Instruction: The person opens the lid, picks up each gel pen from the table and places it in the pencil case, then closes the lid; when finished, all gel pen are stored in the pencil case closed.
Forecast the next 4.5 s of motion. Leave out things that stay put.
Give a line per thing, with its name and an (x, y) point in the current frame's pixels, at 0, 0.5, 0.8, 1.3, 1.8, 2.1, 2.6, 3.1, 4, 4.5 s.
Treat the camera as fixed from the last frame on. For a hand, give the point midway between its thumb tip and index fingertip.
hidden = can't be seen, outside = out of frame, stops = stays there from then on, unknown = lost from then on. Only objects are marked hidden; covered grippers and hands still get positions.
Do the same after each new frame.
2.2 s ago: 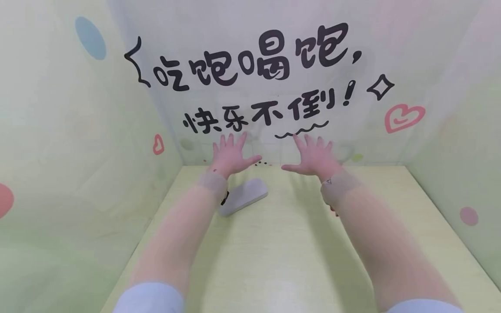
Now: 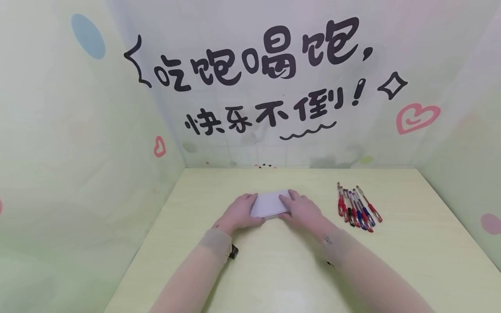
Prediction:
lavender pencil case: (270, 205) (276, 210) (275, 210) (277, 211) (278, 211) (278, 212) (278, 212) (279, 208) stops
right hand: (281, 206) (295, 216) (297, 215) (296, 216) (297, 216) (296, 214) (301, 200) (301, 183) (330, 179) (370, 196)

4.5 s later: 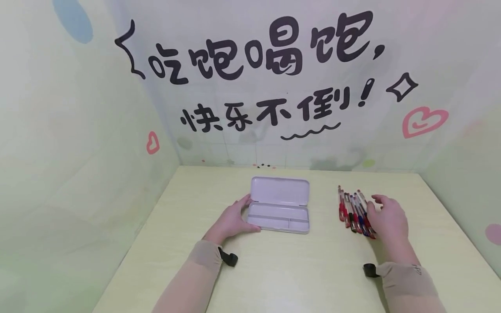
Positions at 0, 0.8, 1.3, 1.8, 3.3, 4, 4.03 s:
red gel pen: (365, 201) (367, 197) (317, 194) (283, 204) (279, 217) stops
right hand: (374, 201) (378, 209) (329, 202) (297, 210) (299, 203) (355, 200) (357, 201)

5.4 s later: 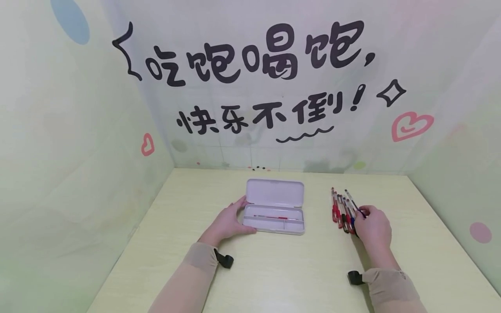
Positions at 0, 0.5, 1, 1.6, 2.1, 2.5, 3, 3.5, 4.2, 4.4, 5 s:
blue gel pen: (356, 206) (325, 196) (292, 203) (275, 214) stops
right hand: (361, 212) (332, 202) (299, 206) (281, 216) (279, 218) (280, 216) (303, 204) (340, 202) (361, 214) (362, 216) (364, 219)

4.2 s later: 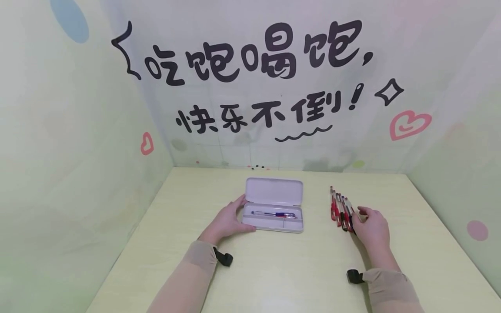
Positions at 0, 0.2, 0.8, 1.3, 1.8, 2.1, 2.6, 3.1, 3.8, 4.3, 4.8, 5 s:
red gel pen: (355, 211) (354, 211) (355, 213) (332, 199) (297, 202) (283, 204) (273, 210) (272, 213) stops
right hand: (360, 212) (361, 215) (362, 217) (338, 204) (303, 207) (289, 210) (279, 214) (278, 215) (296, 201) (332, 200) (352, 208) (354, 212)

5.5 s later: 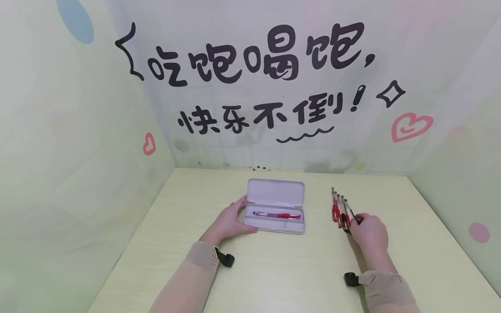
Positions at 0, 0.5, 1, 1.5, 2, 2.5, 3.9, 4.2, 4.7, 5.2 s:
blue gel pen: (352, 214) (348, 204) (309, 200) (282, 202) (274, 210) stops
right hand: (359, 220) (352, 211) (315, 205) (288, 207) (279, 213) (280, 212) (348, 209) (353, 214) (351, 221) (351, 218)

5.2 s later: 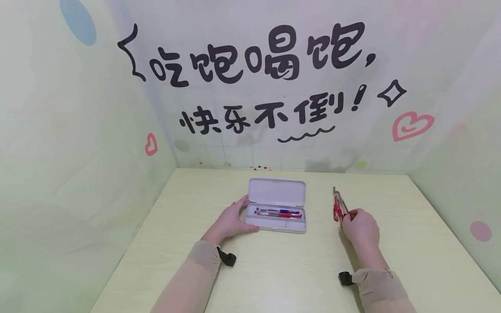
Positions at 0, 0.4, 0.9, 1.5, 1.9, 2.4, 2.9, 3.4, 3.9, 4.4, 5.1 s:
red gel pen: (344, 206) (332, 197) (296, 195) (272, 203) (269, 206) (272, 207) stops
black gel pen: (345, 211) (345, 211) (345, 211) (345, 211) (345, 211) (345, 211) (345, 211) (345, 211) (346, 209) (347, 210) (311, 198)
right hand: (352, 217) (337, 205) (303, 202) (281, 208) (276, 210) (281, 204) (315, 195) (346, 207) (352, 216) (352, 219) (320, 205)

